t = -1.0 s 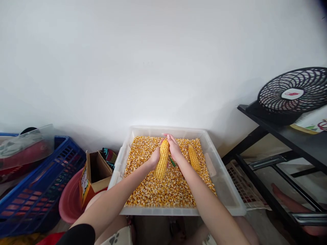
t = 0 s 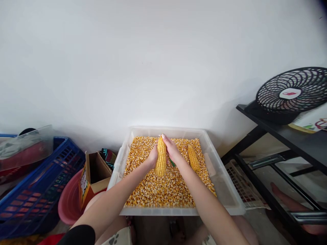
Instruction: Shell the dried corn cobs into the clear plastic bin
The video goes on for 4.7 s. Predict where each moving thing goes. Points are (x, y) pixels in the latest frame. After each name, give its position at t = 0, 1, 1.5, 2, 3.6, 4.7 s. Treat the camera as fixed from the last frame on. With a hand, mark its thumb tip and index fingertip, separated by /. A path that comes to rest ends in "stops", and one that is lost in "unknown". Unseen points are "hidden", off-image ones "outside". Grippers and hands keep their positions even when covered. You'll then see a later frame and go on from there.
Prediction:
dried yellow corn cob: (161, 157) (160, 156) (160, 156) (159, 157) (157, 160) (155, 161)
small green shelling tool: (173, 163) hidden hidden hidden hidden (166, 151)
left hand: (159, 143)/(168, 147) (158, 142)/(168, 148) (157, 141)/(169, 150) (156, 143)/(166, 148) (165, 147)/(164, 147) (158, 141)/(163, 148)
right hand: (164, 137)/(160, 137) (165, 136)/(159, 137) (162, 138)/(157, 141) (160, 139)/(157, 136) (172, 159)/(172, 159) (167, 150)/(167, 154)

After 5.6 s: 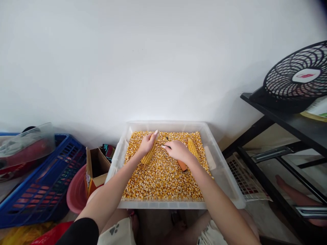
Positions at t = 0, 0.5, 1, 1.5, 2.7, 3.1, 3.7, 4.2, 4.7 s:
small green shelling tool: (166, 146) (165, 151) (159, 155) (158, 156) (158, 157) (159, 156) (156, 158) stops
left hand: (157, 134)/(158, 139) (149, 130)/(152, 136) (147, 134)/(150, 138) (147, 134)/(150, 136) (148, 134)/(150, 136) (148, 135)/(149, 137) (151, 136)/(150, 139) stops
right hand: (164, 146)/(165, 150) (162, 151)/(164, 154) (157, 156)/(159, 159) (156, 156)/(158, 160) (156, 156)/(159, 161) (156, 155)/(160, 160) (155, 156)/(159, 160) stops

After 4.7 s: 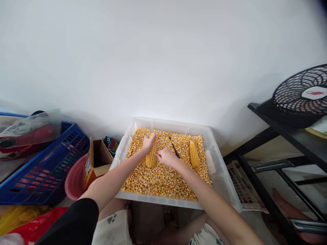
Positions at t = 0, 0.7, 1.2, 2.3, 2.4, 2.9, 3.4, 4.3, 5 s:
right hand: (156, 154)/(159, 158) (156, 154)/(157, 159) (157, 155)/(161, 161) (159, 152)/(163, 157) (158, 152)/(162, 157) (158, 151)/(161, 157) (158, 152)/(160, 157) (159, 154)/(162, 160) (160, 154)/(166, 159)

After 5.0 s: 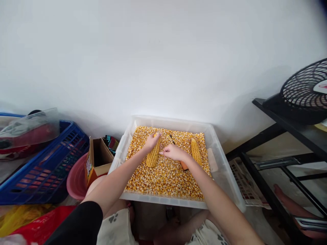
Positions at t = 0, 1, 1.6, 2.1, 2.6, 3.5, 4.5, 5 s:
left hand: (161, 133)/(161, 138) (158, 132)/(157, 137) (160, 133)/(158, 137) (168, 138)/(165, 141) (159, 133)/(158, 137) (157, 132)/(157, 136) stops
right hand: (160, 153)/(167, 158) (158, 152)/(160, 156) (158, 153)/(163, 159) (160, 156)/(165, 161) (160, 152)/(165, 158) (157, 155)/(164, 160) (156, 154)/(162, 160) (157, 156)/(159, 159)

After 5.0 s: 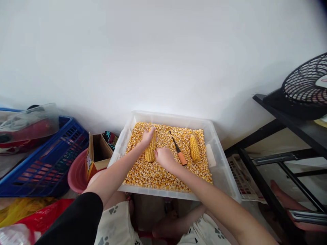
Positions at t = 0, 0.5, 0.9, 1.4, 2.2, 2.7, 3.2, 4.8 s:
left hand: (155, 128)/(155, 132) (155, 128)/(154, 132) (156, 129)/(155, 133) (164, 132)/(162, 134) (157, 129)/(156, 134) unknown

